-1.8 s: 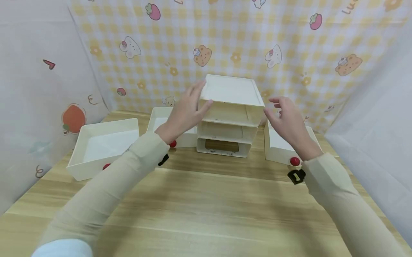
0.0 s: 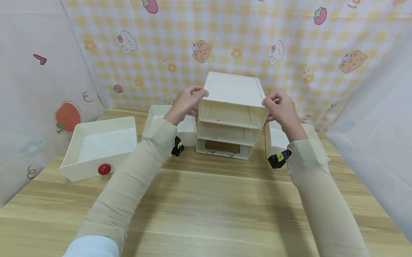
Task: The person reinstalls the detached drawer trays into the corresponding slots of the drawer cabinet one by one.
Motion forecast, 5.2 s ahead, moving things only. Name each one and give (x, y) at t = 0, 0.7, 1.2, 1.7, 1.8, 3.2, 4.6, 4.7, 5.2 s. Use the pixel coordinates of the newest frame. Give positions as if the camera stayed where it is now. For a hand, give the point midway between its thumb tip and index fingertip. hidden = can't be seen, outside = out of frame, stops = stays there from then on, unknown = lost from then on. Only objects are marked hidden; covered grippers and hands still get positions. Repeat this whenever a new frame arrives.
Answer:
cream three-slot drawer cabinet: (230, 116) (233, 120) (233, 122) stops
left hand: (204, 89) (205, 92) (205, 94) (204, 95) (205, 95) (191, 95) (63, 136) (61, 139) (62, 153)
right hand: (265, 102) (269, 107) stops

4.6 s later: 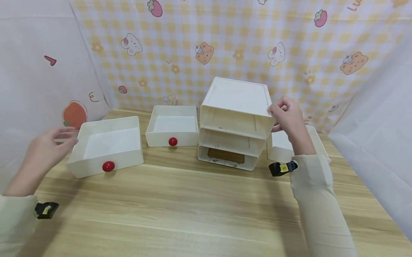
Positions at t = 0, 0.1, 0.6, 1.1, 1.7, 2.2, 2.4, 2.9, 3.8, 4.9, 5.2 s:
cream drawer tray with red knob: (107, 145) (107, 145) (107, 145) (107, 145) (108, 145) (107, 145) (106, 145) (106, 142) (127, 160) (165, 186) (176, 191)
left hand: (71, 133) (69, 136) (69, 151) (69, 152) (69, 153) (67, 153) (65, 152) (61, 149) (78, 161) (124, 180) (137, 181)

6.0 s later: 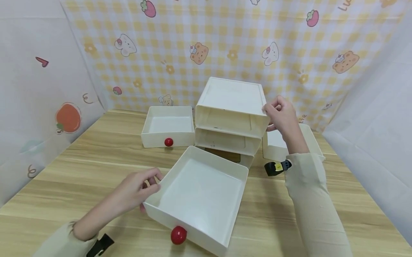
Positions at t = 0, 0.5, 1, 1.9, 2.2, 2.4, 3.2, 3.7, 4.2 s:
cream drawer tray with red knob: (198, 198) (206, 199) (208, 196) (211, 189) (211, 188) (213, 186) (218, 180) (219, 175) (220, 171)
left hand: (159, 186) (168, 187) (171, 185) (174, 184) (176, 182) (177, 182) (183, 176) (187, 168) (189, 163)

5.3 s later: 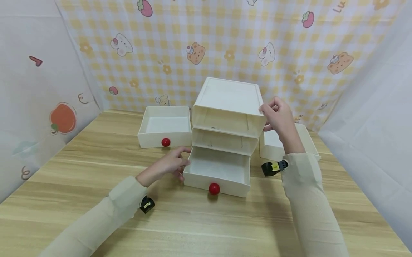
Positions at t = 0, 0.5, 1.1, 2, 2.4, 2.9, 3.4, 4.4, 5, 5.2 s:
left hand: (188, 157) (187, 157) (194, 151) (220, 176) (219, 178) stops

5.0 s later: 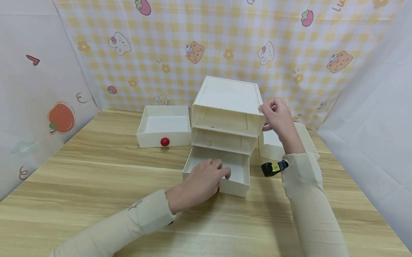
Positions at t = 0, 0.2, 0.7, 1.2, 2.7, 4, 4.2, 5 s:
cream drawer tray with red knob: (218, 168) (218, 168) (219, 166) (219, 165) (220, 162) (221, 160) stops
left hand: (220, 179) (220, 179) (220, 176) (220, 172) (221, 164) (222, 160) (222, 159) (223, 155)

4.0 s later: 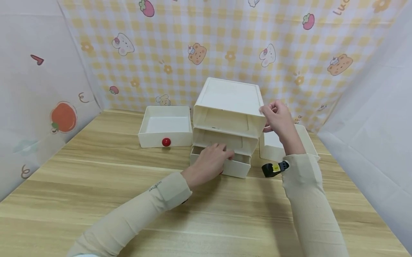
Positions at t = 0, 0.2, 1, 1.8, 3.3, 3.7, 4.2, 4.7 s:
left hand: (224, 161) (224, 160) (225, 155) (218, 159) stops

